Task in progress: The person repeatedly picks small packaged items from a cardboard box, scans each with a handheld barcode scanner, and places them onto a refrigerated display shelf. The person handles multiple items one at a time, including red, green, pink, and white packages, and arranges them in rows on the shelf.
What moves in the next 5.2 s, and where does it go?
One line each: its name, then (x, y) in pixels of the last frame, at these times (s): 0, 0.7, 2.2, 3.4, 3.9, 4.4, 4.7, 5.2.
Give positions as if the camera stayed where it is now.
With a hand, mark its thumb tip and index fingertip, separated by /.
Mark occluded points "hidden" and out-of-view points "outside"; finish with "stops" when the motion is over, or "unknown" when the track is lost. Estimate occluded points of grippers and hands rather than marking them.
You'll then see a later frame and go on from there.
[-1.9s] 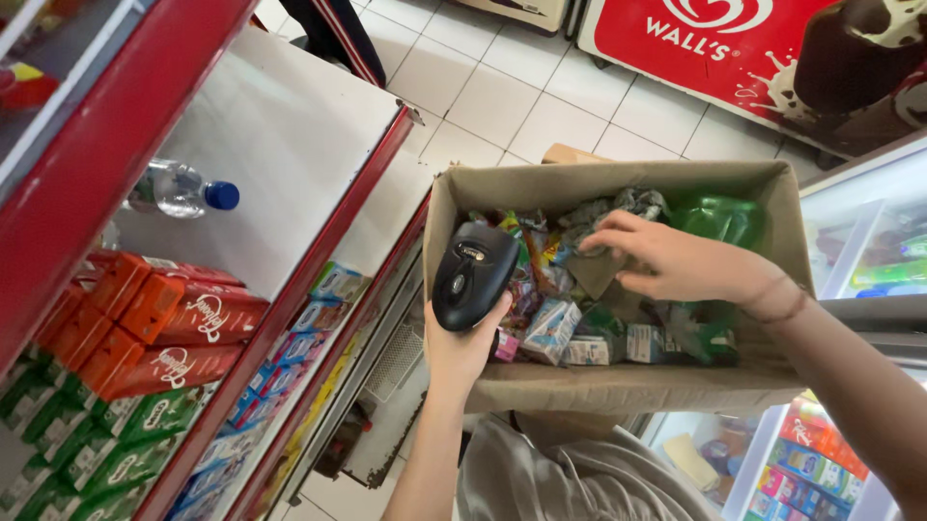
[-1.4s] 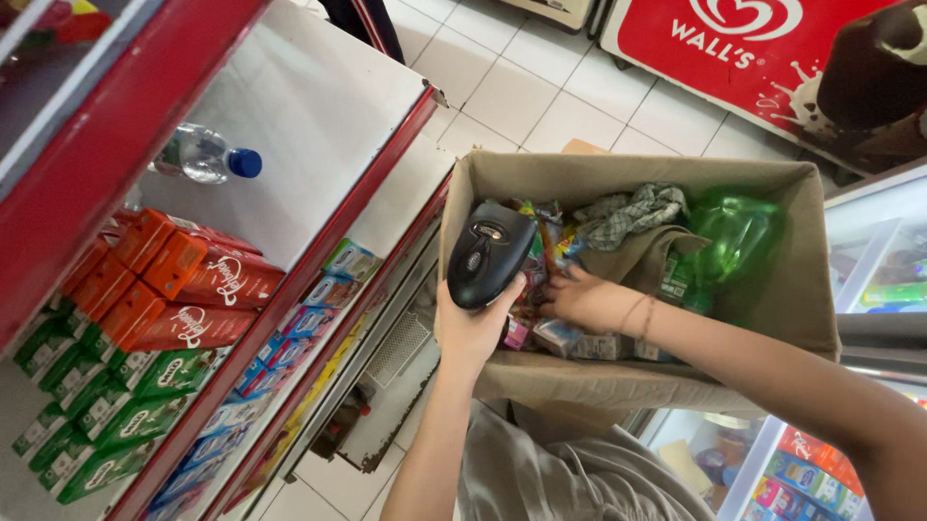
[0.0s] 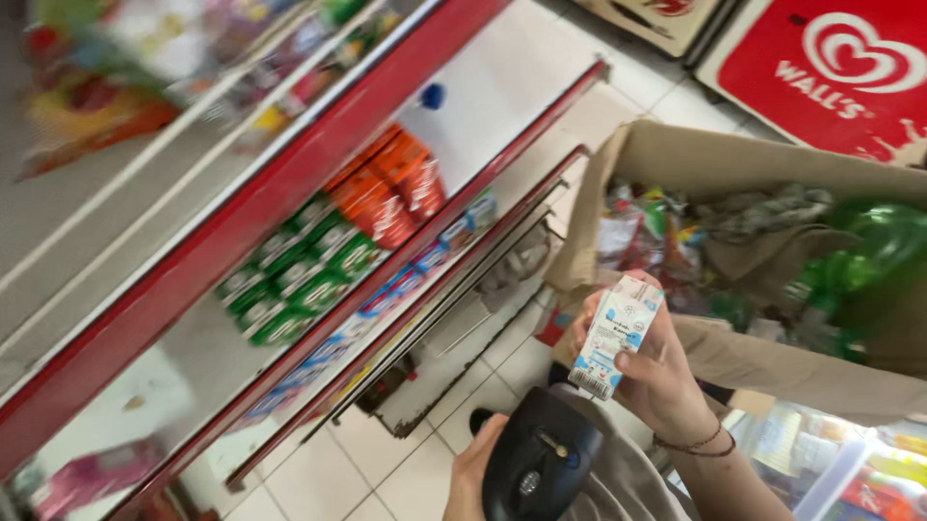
black handheld barcode scanner: (540, 456) outside (214, 473) (211, 449) (313, 477) (456, 397) (517, 312) (550, 319)
white and blue milk carton: (616, 336) (377, 458) (183, 418) (203, 388) (182, 388) stops
left hand: (519, 450)/(517, 416) outside/(322, 511) (253, 490)/(237, 470) (251, 461)/(230, 443) (349, 491)/(335, 469) (497, 432)/(484, 399) (579, 344)/(572, 332) (606, 338)/(596, 324)
right hand: (619, 359)/(624, 276) (407, 483)/(395, 394) (224, 412)/(192, 401) (229, 385)/(204, 376) (359, 413)/(350, 394) (615, 368)/(625, 339) (664, 327)/(649, 277) (590, 307)/(597, 307)

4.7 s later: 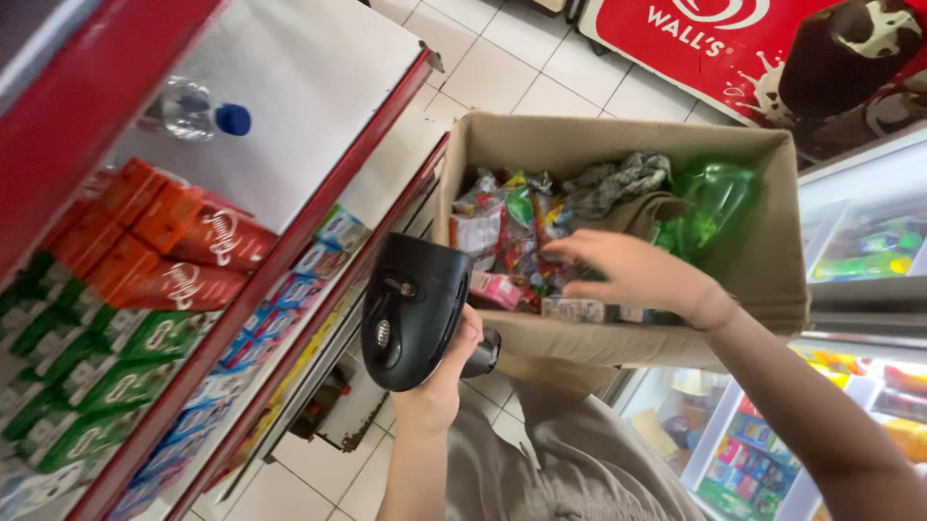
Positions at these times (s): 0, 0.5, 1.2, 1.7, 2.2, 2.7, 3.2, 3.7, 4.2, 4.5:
black handheld barcode scanner: (413, 311) (452, 309) (460, 370) (388, 487) outside outside outside outside outside outside
pink milk carton: (495, 289) (507, 287) (589, 264) (458, 395) (337, 456) (285, 493) (229, 513) outside outside outside
left hand: (478, 330)/(470, 319) (508, 317)/(497, 305) (511, 385)/(500, 373) (435, 507)/(414, 485) outside outside outside outside outside outside
right hand: (565, 293)/(545, 248) (504, 285)/(514, 283) (610, 256)/(569, 205) (474, 351)/(441, 339) (352, 436)/(343, 374) (292, 481)/(286, 422) outside/(228, 478) outside outside outside

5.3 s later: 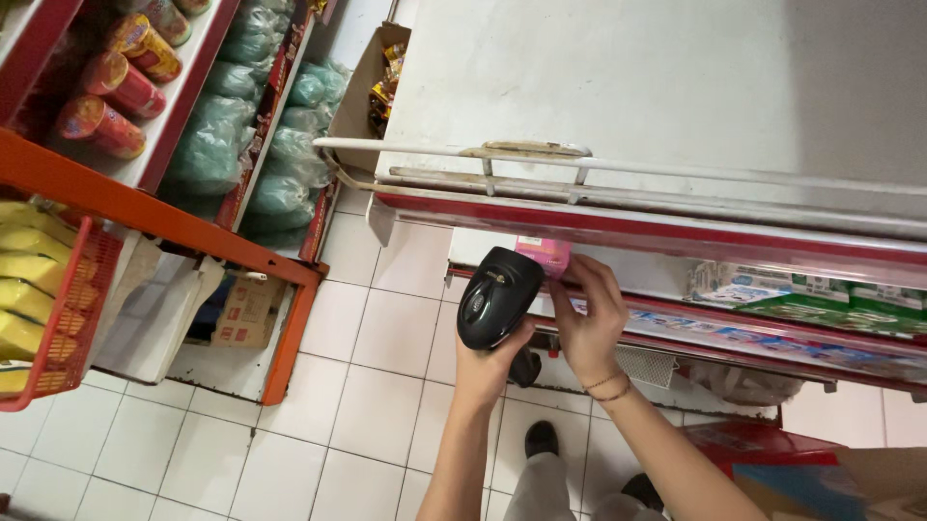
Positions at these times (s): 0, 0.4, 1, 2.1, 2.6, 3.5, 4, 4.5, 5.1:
black handheld barcode scanner: (498, 298) (495, 296) (604, 413) outside outside outside outside outside outside
pink milk carton: (543, 255) (535, 250) (512, 216) stops
left hand: (532, 327)/(514, 297) (528, 327)/(516, 307) (619, 449)/(616, 430) outside outside outside outside outside outside
right hand: (554, 282)/(567, 258) (549, 274)/(568, 255) (665, 421)/(684, 400) outside outside outside outside outside outside

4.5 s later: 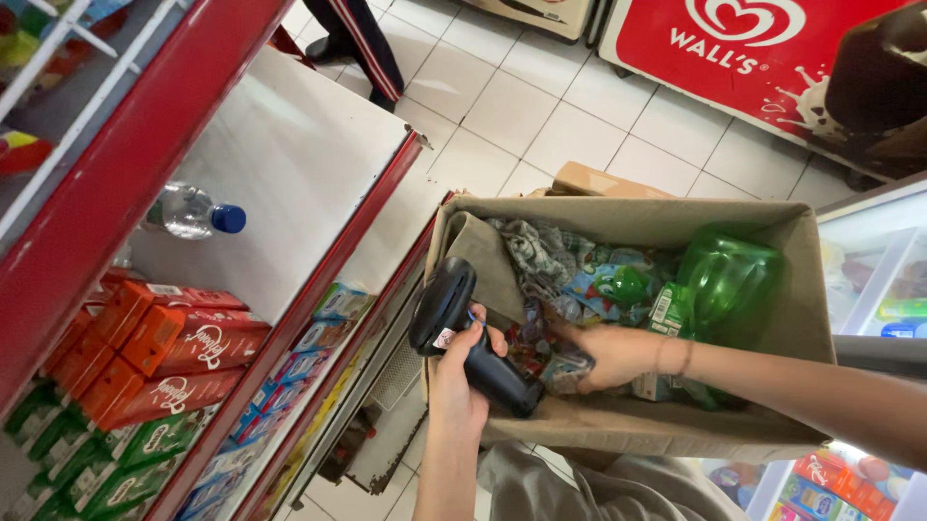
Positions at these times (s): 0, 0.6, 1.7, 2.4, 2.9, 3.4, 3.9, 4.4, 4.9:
black handheld barcode scanner: (450, 314) (447, 313) (471, 408) (530, 494) outside outside outside outside outside
white and blue milk carton: (568, 369) (595, 365) (577, 346) (537, 357) (377, 484) outside outside outside outside
left hand: (478, 324)/(473, 303) (472, 322)/(471, 309) (513, 441)/(503, 402) outside/(514, 474) outside outside outside outside outside
right hand: (576, 387)/(548, 330) (611, 330)/(571, 318) (605, 353)/(564, 291) (552, 370)/(540, 298) (421, 497)/(382, 422) outside/(201, 520) outside/(186, 500) outside/(157, 516) (186, 516)/(173, 509)

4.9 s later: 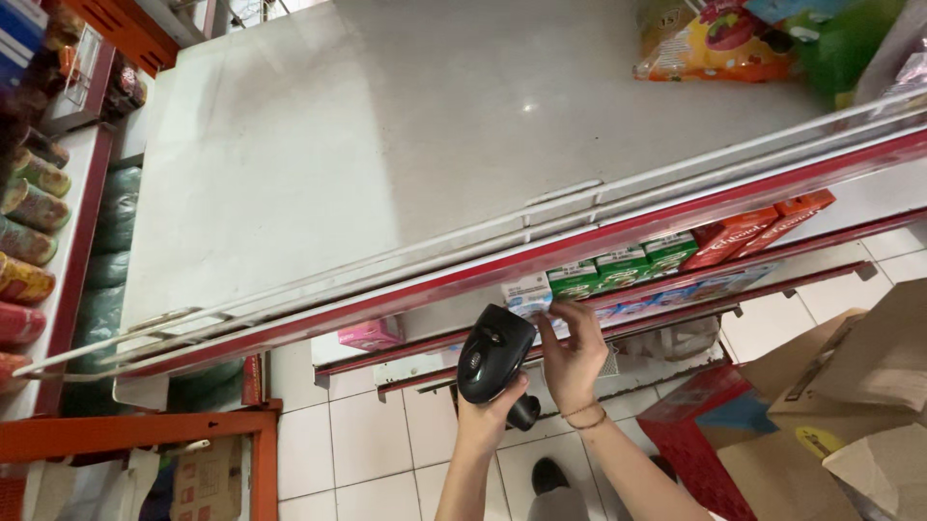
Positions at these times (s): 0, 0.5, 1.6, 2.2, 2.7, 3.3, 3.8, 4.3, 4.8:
black handheld barcode scanner: (494, 353) (491, 345) (667, 406) outside outside outside outside outside outside
white and blue milk carton: (527, 294) (524, 291) (551, 258) stops
left hand: (526, 381)/(508, 353) (524, 369)/(511, 349) (706, 443)/(694, 427) outside outside outside outside outside outside
right hand: (541, 317)/(553, 305) (537, 309)/(553, 312) (828, 429)/(858, 421) outside outside/(926, 436) outside outside outside outside

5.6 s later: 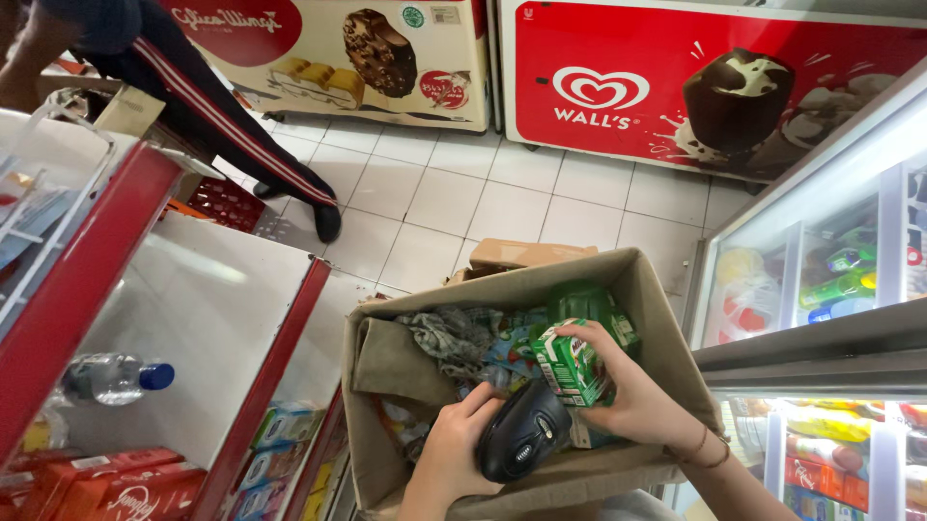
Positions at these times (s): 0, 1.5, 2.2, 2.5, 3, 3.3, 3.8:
black handheld barcode scanner: (523, 430) outside outside outside outside outside outside
green Milo carton: (571, 363) outside outside outside outside outside outside
left hand: (506, 479)/(509, 414) outside outside outside outside outside outside
right hand: (574, 412)/(554, 332) outside outside outside outside outside outside

